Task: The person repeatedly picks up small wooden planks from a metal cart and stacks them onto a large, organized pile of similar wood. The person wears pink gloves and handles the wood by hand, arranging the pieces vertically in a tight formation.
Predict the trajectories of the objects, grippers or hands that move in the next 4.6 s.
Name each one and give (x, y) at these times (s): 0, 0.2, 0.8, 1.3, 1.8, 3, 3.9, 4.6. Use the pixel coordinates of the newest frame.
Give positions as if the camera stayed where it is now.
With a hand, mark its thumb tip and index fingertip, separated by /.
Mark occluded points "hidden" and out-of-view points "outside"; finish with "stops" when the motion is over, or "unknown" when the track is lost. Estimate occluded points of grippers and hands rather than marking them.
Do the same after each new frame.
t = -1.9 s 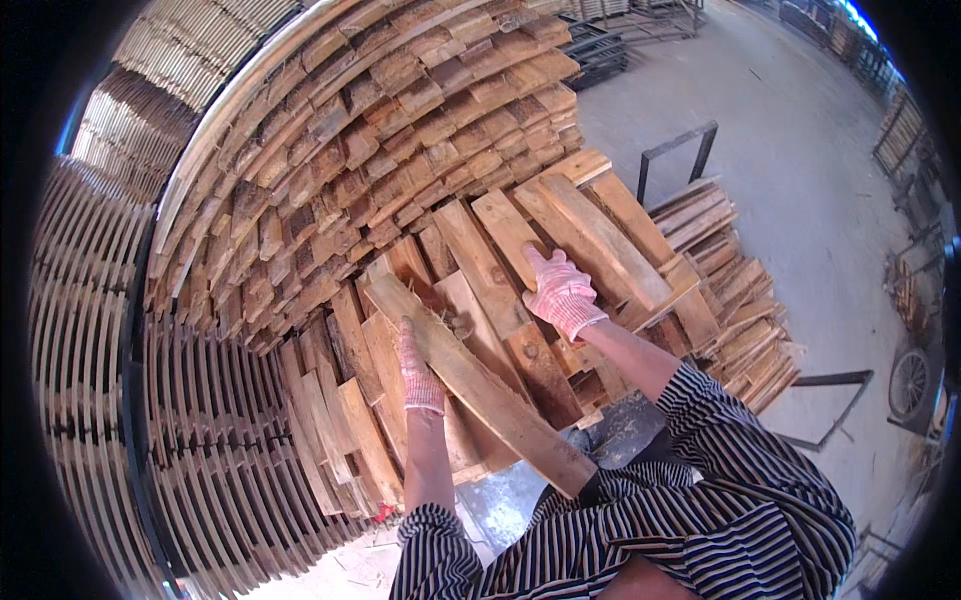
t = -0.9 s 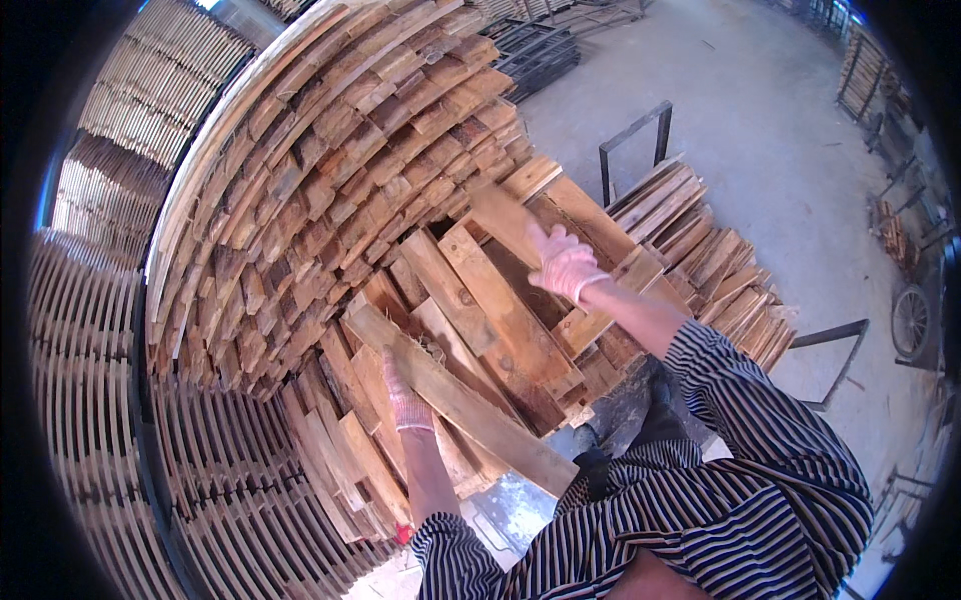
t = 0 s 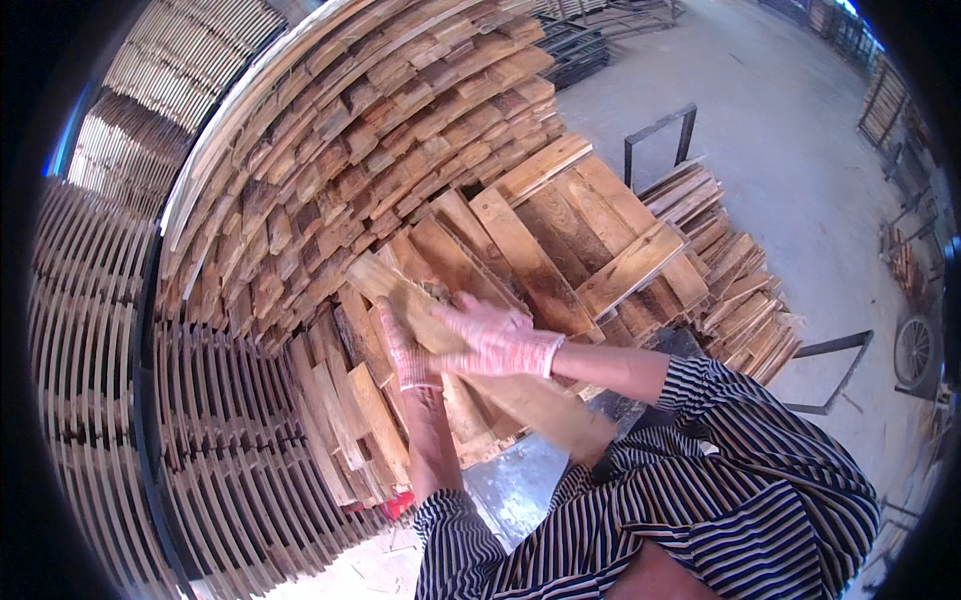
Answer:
long pale wooden plank: (480, 357) (515, 302) (560, 272) (562, 254) (574, 250) (583, 274) (712, 243) hidden
short wooden plank: hidden hidden (452, 290) (453, 327) (464, 314) (657, 353) (748, 359) (761, 301)
left hand: (379, 300)/(409, 285) (440, 250)/(425, 253) (477, 283)/(423, 267) (450, 328)/(462, 314) (445, 314)/(460, 302) (575, 250)/(568, 233) (672, 239)/(659, 220) (713, 273)/(698, 260)
right hand: (442, 364)/(439, 292) (504, 321)/(501, 260) (542, 249)/(534, 227) (484, 351)/(473, 301) (535, 240)/(538, 205) (638, 368)/(671, 357) (751, 363)/(729, 355) (742, 300)/(755, 298)

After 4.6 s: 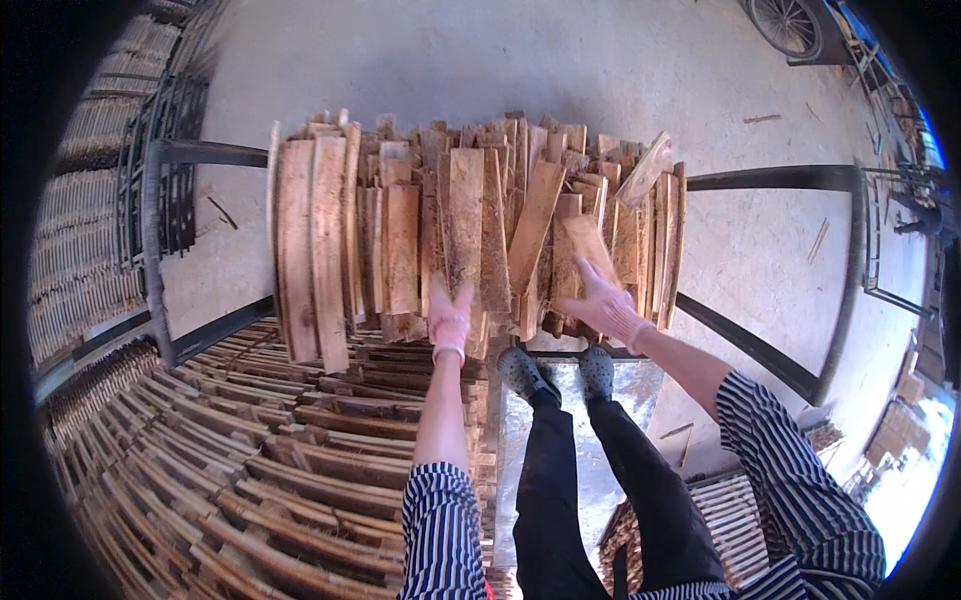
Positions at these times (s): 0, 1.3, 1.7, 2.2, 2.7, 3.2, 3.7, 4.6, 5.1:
short wooden plank: (595, 262) (617, 234) (617, 234) (617, 234) (617, 234) (617, 234) (617, 234) hidden hidden
bundle of bark-edged planks: (468, 225) (468, 225) (479, 244) (507, 236) (542, 237) (552, 239) (595, 297) hidden hidden
pair of narrow wooden planks: hidden hidden hidden (505, 236) (507, 220) (526, 217) (557, 306) (343, 507) outside
left hand: (470, 284)/(433, 275) (491, 323)/(475, 351) (474, 322)/(487, 327) (613, 349)/(605, 342) (542, 310)/(486, 291) (578, 310)/(539, 307) (643, 406)/(625, 391) (478, 559)/(489, 489) outside
right hand: (557, 305)/(577, 249) (564, 264)/(595, 224) (488, 254)/(529, 228) (557, 278)/(574, 246) (584, 286)/(595, 252) (609, 316)/(615, 276) (588, 347)/(581, 337) (590, 596)/(581, 470) outside

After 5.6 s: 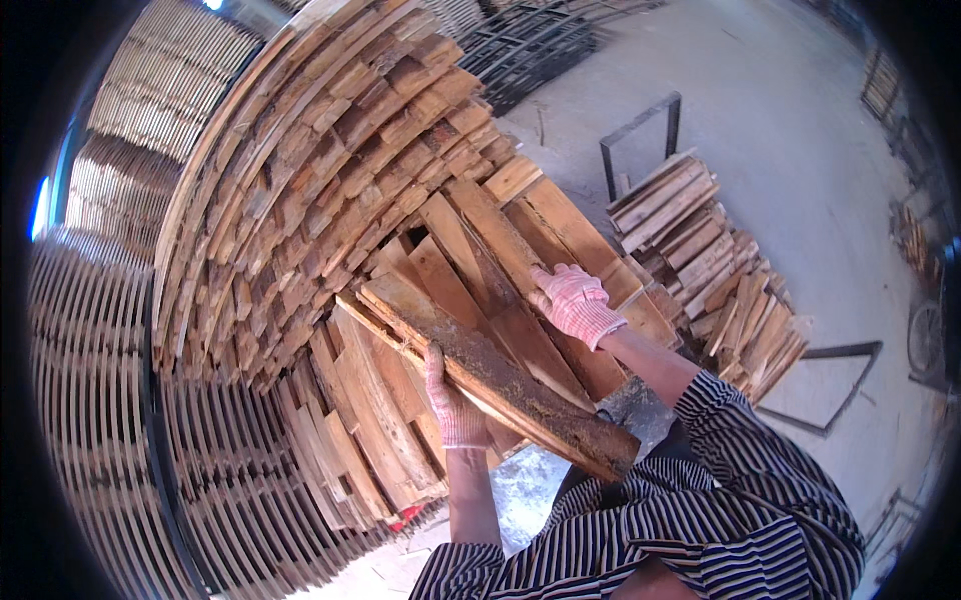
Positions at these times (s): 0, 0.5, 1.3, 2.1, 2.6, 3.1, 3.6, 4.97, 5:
bundle of bark-edged planks: (488, 375) (488, 353) (495, 343) (565, 265) (551, 286) (546, 285) (546, 265) stops
pair of narrow wooden planks: (451, 378) (451, 343) hidden hidden hidden hidden hidden hidden hidden
left hand: (433, 351)/(445, 334) (454, 325)/(475, 310) (448, 309)/(488, 292) (528, 275)/(491, 248) (560, 242)/(535, 212) (555, 241)/(542, 239) (653, 232)/(635, 226) (638, 246)/(622, 234) (645, 248)/(631, 236)
right hand: (529, 303)/(540, 282) (521, 341)/(533, 283) (543, 287)/(548, 247) (550, 272)/(550, 240) (621, 279)/(631, 237) (640, 347)/(671, 302) (733, 362)/(744, 360) (690, 284)/(712, 277) (689, 279)/(709, 274)

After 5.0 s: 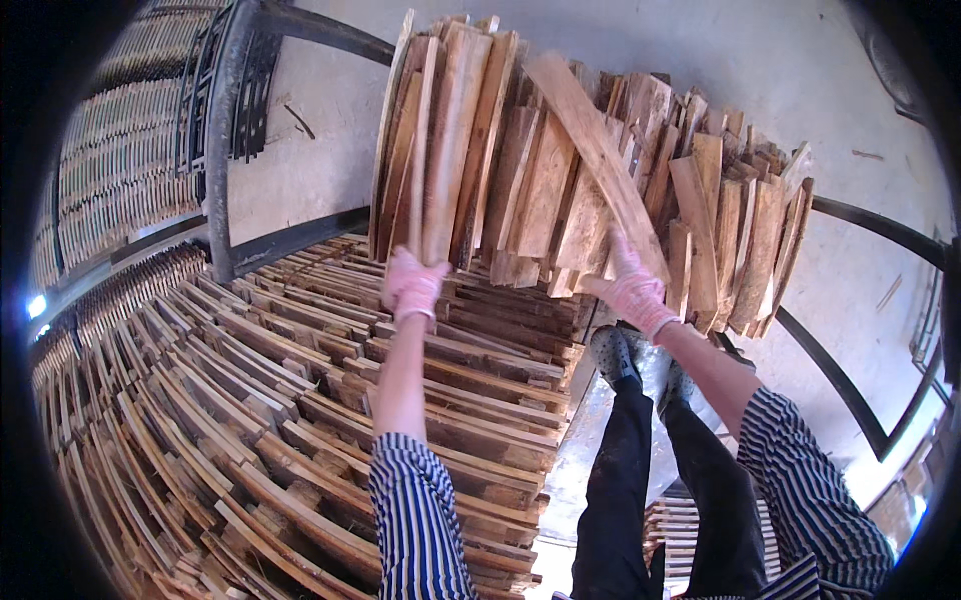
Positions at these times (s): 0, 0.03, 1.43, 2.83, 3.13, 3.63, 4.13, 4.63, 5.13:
bunch of wide wooden planks: (443, 150) (442, 140) outside outside outside outside stops
slim pale wooden plank: (598, 165) (597, 160) (614, 196) (614, 196) (614, 196) (614, 196) (614, 196) (614, 196) (604, 175)
bundle of long curved planks: hidden hidden hidden hidden hidden (445, 166) (445, 166) (445, 166) (457, 146)
left hand: (449, 269)/(412, 269) (460, 269)/(425, 268) outside outside outside outside (597, 543)/(636, 538) (454, 271)/(438, 284) (452, 270)/(408, 238)
right hand: (582, 278)/(619, 220) (573, 277)/(608, 220) outside outside outside/(232, 586) outside (666, 518)/(710, 449) (660, 296)/(682, 256) (610, 259)/(635, 212)

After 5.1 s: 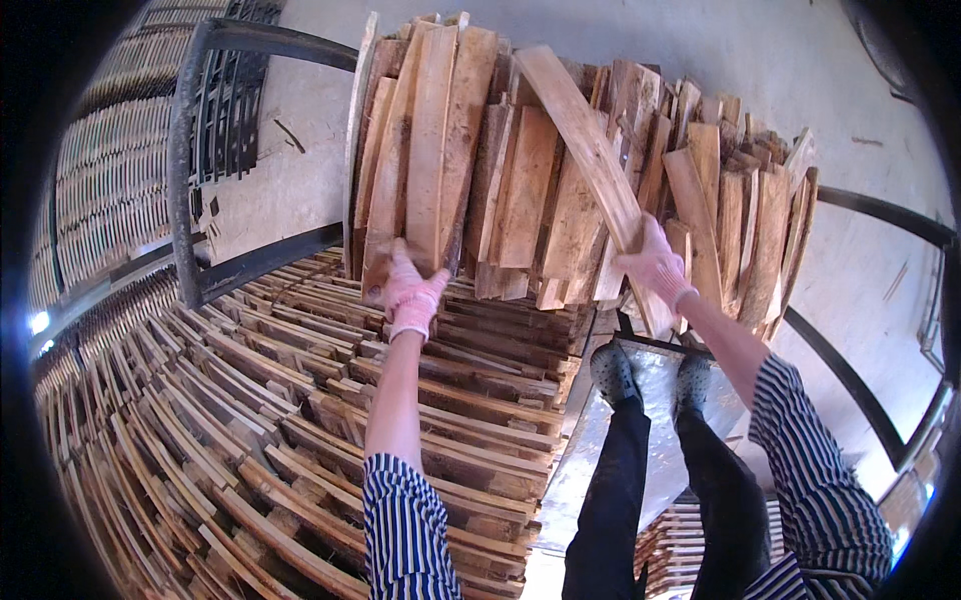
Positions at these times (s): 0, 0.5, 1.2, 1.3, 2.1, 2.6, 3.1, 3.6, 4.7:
slim pale wooden plank: (593, 172) (595, 202) (585, 204) (595, 200) (762, 341) hidden hidden hidden hidden
bundle of long curved planks: (428, 150) (583, 219) (568, 228) (578, 227) (736, 324) hidden hidden hidden hidden
left hand: (437, 283)/(390, 250) (541, 298)/(507, 262) (400, 265)/(361, 252) (411, 258)/(371, 247) (672, 317)/(649, 314) outside/(770, 555) unknown
right hand: (606, 265)/(632, 214) (622, 285)/(604, 259) (633, 302)/(591, 299) (627, 301)/(596, 292) (695, 373)/(676, 368) outside/(787, 561) unknown

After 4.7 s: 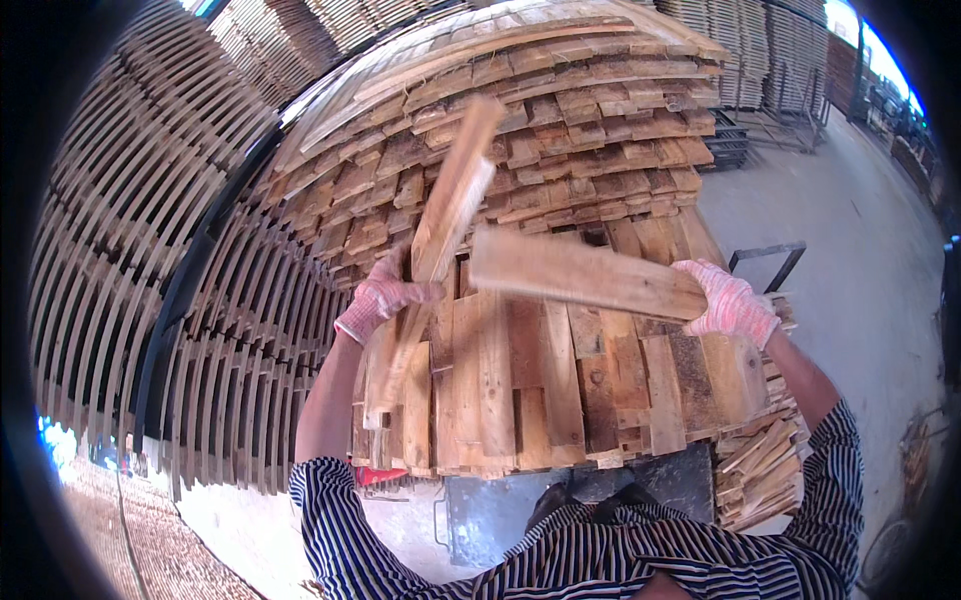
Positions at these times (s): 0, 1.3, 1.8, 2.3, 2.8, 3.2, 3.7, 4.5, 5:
bundle of long curved planks: (480, 52) (480, 52) (509, 49) (477, 37) (423, 123) (370, 201) (449, 388) (443, 416) (484, 413)
flat reddish wooden plank: (589, 274) (605, 264) (608, 256) stops
long flat wooden plank: (435, 247) (444, 280) (418, 288) stops
left hand: (444, 291)/(427, 240) (418, 313)/(410, 282) (473, 74)/(453, 40) (455, 76)/(419, 48) (478, 207)/(459, 177) (424, 255)/(439, 228) (413, 404)/(440, 366) (405, 457)/(457, 438) (373, 443)/(366, 400)
right hand: (688, 333)/(678, 264) (627, 285)/(606, 243) (607, 292)/(602, 256) (541, 290)/(550, 229) (465, 306)/(497, 215) (495, 353)/(498, 267) (585, 425)/(555, 364) (477, 435)/(451, 403) (468, 430)/(444, 416)

